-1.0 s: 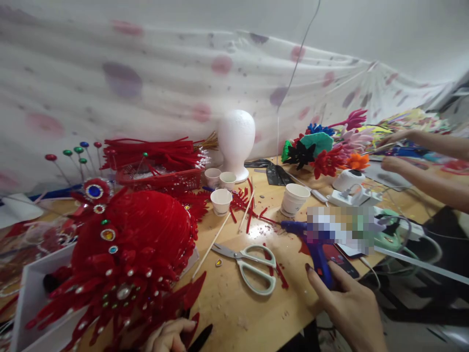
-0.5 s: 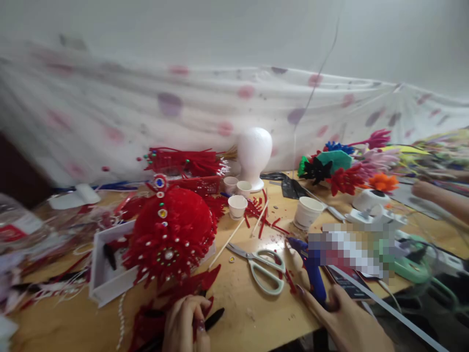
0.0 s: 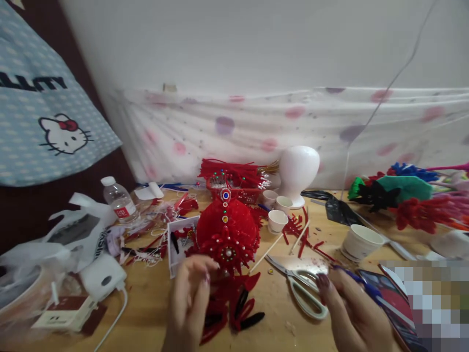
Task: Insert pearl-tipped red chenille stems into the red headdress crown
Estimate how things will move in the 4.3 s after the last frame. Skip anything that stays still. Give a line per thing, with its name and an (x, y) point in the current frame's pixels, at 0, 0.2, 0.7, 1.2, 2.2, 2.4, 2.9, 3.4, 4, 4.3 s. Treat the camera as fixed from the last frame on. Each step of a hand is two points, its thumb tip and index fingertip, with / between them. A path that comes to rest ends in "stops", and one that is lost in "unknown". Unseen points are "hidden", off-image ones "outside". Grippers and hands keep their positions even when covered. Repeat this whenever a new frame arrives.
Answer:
left hand: (207, 271)/(211, 266) (202, 215)/(206, 206) (221, 208)/(229, 211) (226, 208)/(231, 216) (227, 210)/(231, 220) (228, 211)/(231, 222) (231, 224)/(238, 221) (232, 232)/(238, 223) stops
right hand: (307, 265)/(305, 279) (269, 215)/(253, 215) (235, 217)/(232, 217) (237, 221)/(236, 219) (238, 224)/(237, 218) (238, 224)/(236, 213) (238, 223)/(235, 217) (237, 223)/(234, 217) (236, 224)/(232, 219) (236, 224)/(232, 221)

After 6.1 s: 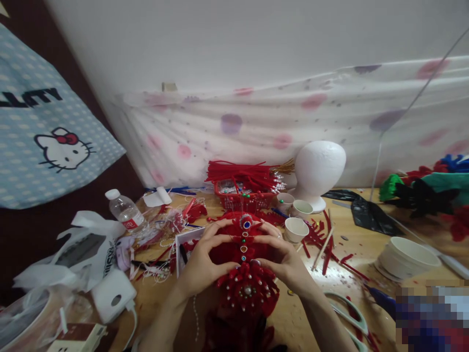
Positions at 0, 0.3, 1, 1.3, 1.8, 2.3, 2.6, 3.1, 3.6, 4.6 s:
left hand: (240, 263)/(239, 241) (239, 263)/(239, 248) (241, 262)/(240, 250) (241, 261)/(242, 252) (241, 261)/(241, 251) (233, 259)/(233, 241) (230, 243)/(231, 238) (228, 227)/(231, 232) (228, 231)/(227, 231) (246, 214)/(232, 194)

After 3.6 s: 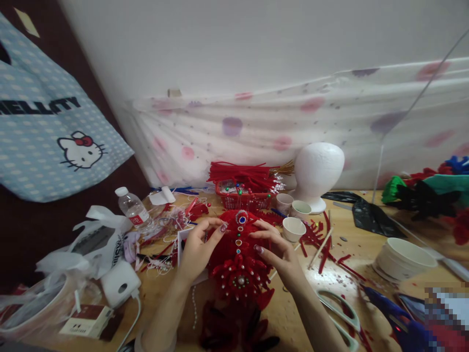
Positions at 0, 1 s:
left hand: (224, 225)/(224, 226) (240, 209)/(229, 192)
right hand: (256, 247)/(251, 238) (292, 235)/(278, 237)

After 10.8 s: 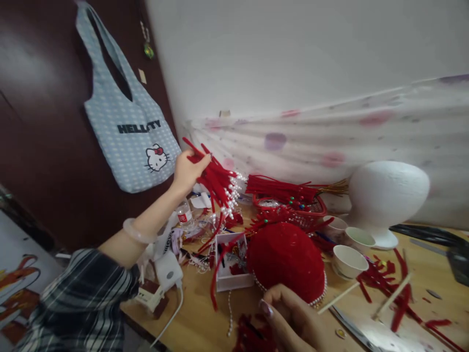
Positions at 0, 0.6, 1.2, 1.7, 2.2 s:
bundle of pearl-tipped red chenille stems: (217, 182) (200, 202) (212, 204) (220, 235) hidden
pearl-tipped red chenille stem: (216, 269) (206, 259) (253, 327) (258, 322) (278, 321)
left hand: (211, 154)/(206, 157) (188, 178)/(183, 181) (198, 183)/(196, 183) (207, 213)/(206, 214) unknown
right hand: (261, 301)/(259, 314) (194, 250)/(187, 264) (242, 312)/(234, 313) (242, 313)/(234, 329) (252, 304)/(245, 329)

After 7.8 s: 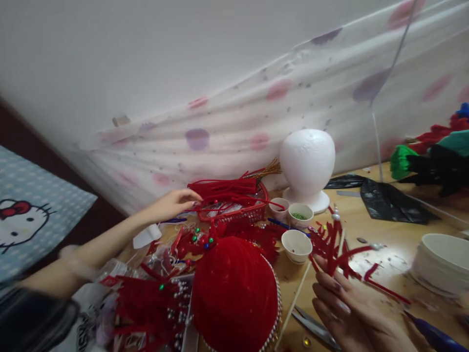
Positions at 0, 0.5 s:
left hand: (197, 205)/(202, 205) (238, 216)/(239, 222)

